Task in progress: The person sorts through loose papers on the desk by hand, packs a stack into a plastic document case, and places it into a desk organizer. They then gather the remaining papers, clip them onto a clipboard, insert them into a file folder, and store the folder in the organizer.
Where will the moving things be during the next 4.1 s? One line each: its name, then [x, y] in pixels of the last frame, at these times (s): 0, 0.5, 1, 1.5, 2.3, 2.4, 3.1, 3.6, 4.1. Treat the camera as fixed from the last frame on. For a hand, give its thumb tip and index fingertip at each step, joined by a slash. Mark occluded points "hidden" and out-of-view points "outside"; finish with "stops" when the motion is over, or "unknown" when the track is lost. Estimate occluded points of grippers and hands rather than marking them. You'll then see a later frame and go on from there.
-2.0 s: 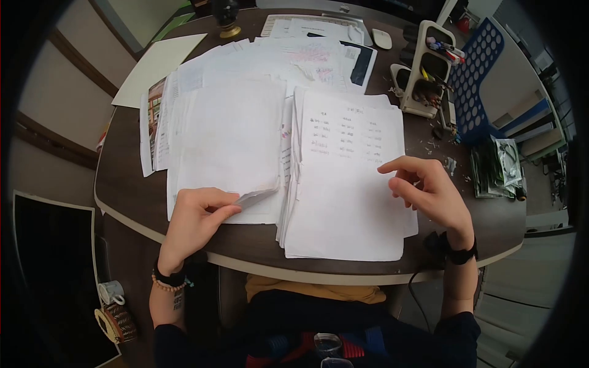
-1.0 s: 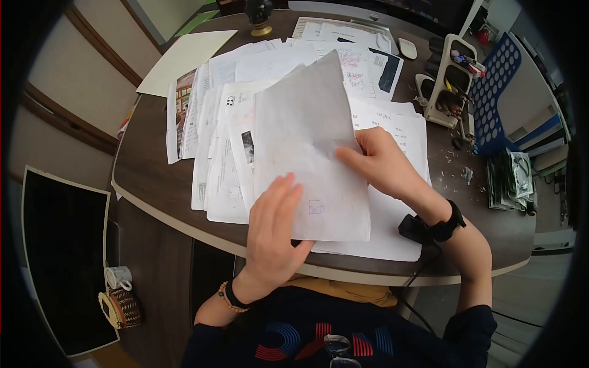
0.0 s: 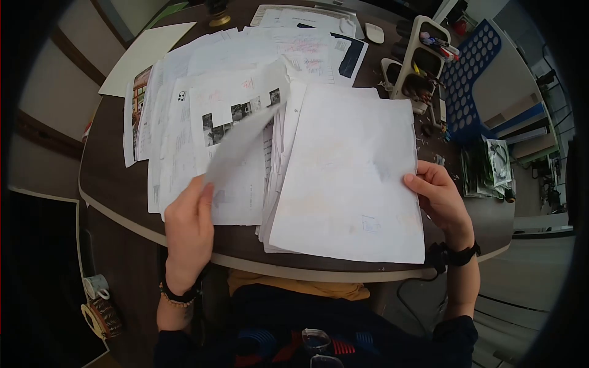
blank sheet with small blue mark: [350, 175] [373, 194] stops
photo table sheet with red handwriting: [237, 133] [286, 163] [346, 114] [341, 130] [342, 132] [346, 129] [344, 133] [345, 133] [341, 136]
left hand: [208, 192]/[210, 178] [211, 214]/[205, 200] [267, 121]/[262, 91] [175, 96]/[210, 76] [163, 106]/[199, 85] [170, 100]/[214, 83] [167, 114]/[215, 102] [186, 129]/[238, 123] [195, 163]/[246, 159]
right hand: [406, 173]/[396, 176] [416, 156]/[396, 158] [420, 163]/[405, 148] [420, 176]/[408, 172] [422, 184]/[411, 181] stops

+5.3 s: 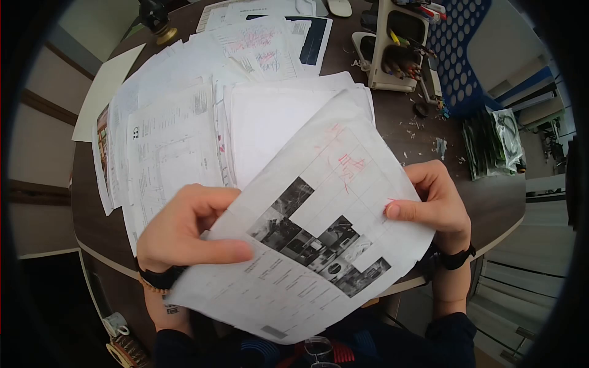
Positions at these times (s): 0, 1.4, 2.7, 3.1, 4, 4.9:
photo table sheet with red handwriting: [308, 230] [309, 192] hidden hidden hidden hidden
technical drawing sheet: [172, 152] [172, 152] [290, 191] [313, 190] [312, 188] hidden
technical drawing sheet: hidden hidden [155, 185] [155, 185] [159, 173] [285, 200]
left hand: [249, 246]/[265, 219] [216, 270]/[208, 240] [332, 304]/[344, 282] [234, 283]/[214, 243] [193, 250]/[190, 244] [343, 311]/[350, 297]
right hand: [387, 211]/[379, 197] [389, 168]/[392, 126] [380, 231]/[360, 165] [386, 186]/[381, 165] [384, 180]/[384, 158] [367, 225]/[355, 176]

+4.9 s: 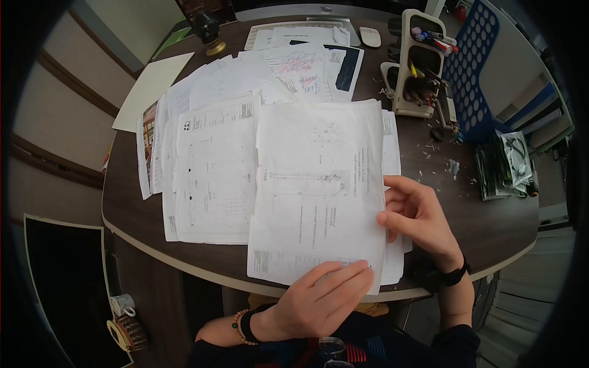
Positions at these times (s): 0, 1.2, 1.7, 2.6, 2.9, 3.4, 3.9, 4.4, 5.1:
technical drawing sheet: [319, 191] [338, 190] [339, 193] [339, 193] [339, 193] [339, 193] [339, 193] [339, 193] hidden
technical drawing sheet with black squares: [215, 170] [215, 170] [215, 170] [215, 170] [215, 170] [215, 170] [215, 170] [214, 165] [338, 191]
left hand: [355, 295]/[363, 281] [259, 248]/[252, 232] [251, 258]/[244, 264] [252, 253]/[244, 256] [254, 251]/[249, 241] [253, 242]/[252, 226] [250, 244]/[250, 223] [212, 227]/[210, 221] [330, 303]/[346, 282]
right hand: [381, 220]/[375, 182] [402, 200]/[399, 175] [407, 185]/[418, 182] [407, 190]/[422, 196] [409, 191]/[422, 194] [406, 191]/[418, 189] [410, 191]/[416, 190] [410, 197]/[416, 196] [393, 196]/[385, 193]

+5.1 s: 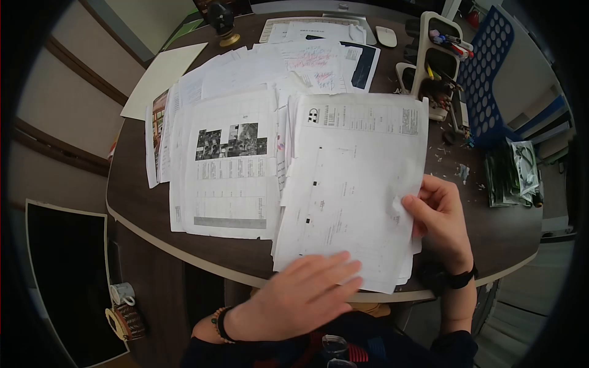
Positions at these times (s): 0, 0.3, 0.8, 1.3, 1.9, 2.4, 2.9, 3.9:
photo table sheet: [228, 164] [228, 164] [229, 157] [337, 192] [363, 199] [361, 201] [361, 191] [368, 189]
thick stack of papers: [347, 191] [347, 191] [347, 191] [347, 191] [347, 191] [352, 197] [353, 192] [358, 184]
left hand: [339, 301]/[356, 281] [248, 244]/[253, 207] [219, 217]/[220, 205] [336, 296]/[348, 288] [307, 251]/[296, 203] [308, 206]/[287, 168] [321, 202]/[301, 162] [335, 181]/[329, 159]
right hand: [407, 197]/[398, 193] [408, 194]/[402, 190] [404, 197]/[403, 181] [431, 236]/[399, 176] [408, 193]/[405, 173] [414, 192]/[417, 160] [407, 193]/[418, 160] [398, 204]/[414, 156]

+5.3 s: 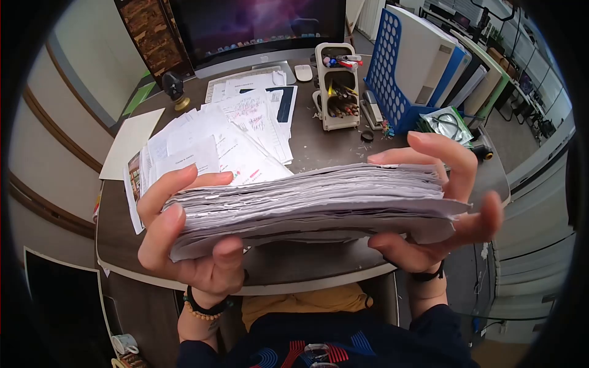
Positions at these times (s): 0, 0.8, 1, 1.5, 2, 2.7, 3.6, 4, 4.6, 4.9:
thick stack of papers: [308, 207] [299, 201] [300, 205] [292, 212] [304, 204] [305, 208] [310, 227] [311, 233] [311, 218] [318, 209]
left hand: [243, 250]/[171, 205] [221, 260]/[174, 207] [224, 252]/[182, 212] [255, 238]/[178, 151] [231, 226]/[230, 213] [263, 236]/[261, 218] [231, 247]/[178, 198] [264, 228]/[264, 213] [261, 248]/[258, 241] [215, 248]/[203, 223]
right hand: [375, 250]/[521, 203] [377, 221]/[415, 185] [383, 214]/[406, 194] [372, 213]/[407, 202] [354, 230]/[417, 135] [344, 228]/[346, 203] [343, 203]/[344, 189] [345, 223]/[346, 210] [357, 236]/[350, 220] [349, 225]/[344, 216]

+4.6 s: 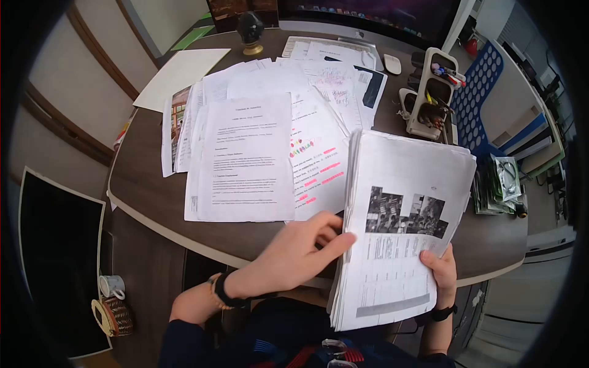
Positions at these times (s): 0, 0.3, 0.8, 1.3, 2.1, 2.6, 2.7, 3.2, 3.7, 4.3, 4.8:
photo table sheet: [403, 225] [395, 211] [377, 214] [374, 212] [375, 213] [373, 213] [373, 214] [374, 212] hidden hidden hidden
thick stack of papers: [400, 225] [394, 213] [375, 215] [372, 214] [374, 214] [371, 215] [370, 216] [372, 214] [377, 216] [368, 218] [371, 216]
printed text sheet: [244, 156] [244, 156] [247, 147] [258, 151] [271, 186] [254, 182] [227, 145] [277, 173] [384, 205] [373, 213] [374, 214]
faint technical drawing sheet: hidden hidden hidden [232, 157] [215, 210] [270, 183] stops
left hand: [340, 243]/[331, 231] [268, 223]/[264, 191] [254, 206]/[256, 196] [226, 186]/[228, 184] [275, 256]/[283, 247] [214, 228]/[216, 222] [157, 227]/[163, 210] [267, 270]/[264, 241] [377, 283]/[389, 270] [375, 300]/[391, 269] [296, 276]/[287, 220]
right hand: [423, 252]/[417, 234] [416, 239]/[411, 227] [401, 239]/[395, 230] [403, 236]/[396, 227] [402, 237]/[394, 227] [400, 237]/[395, 226] [400, 237]/[395, 227] [402, 237]/[395, 225] [406, 239]/[396, 225] [403, 232]/[396, 221] [401, 236]/[397, 222]

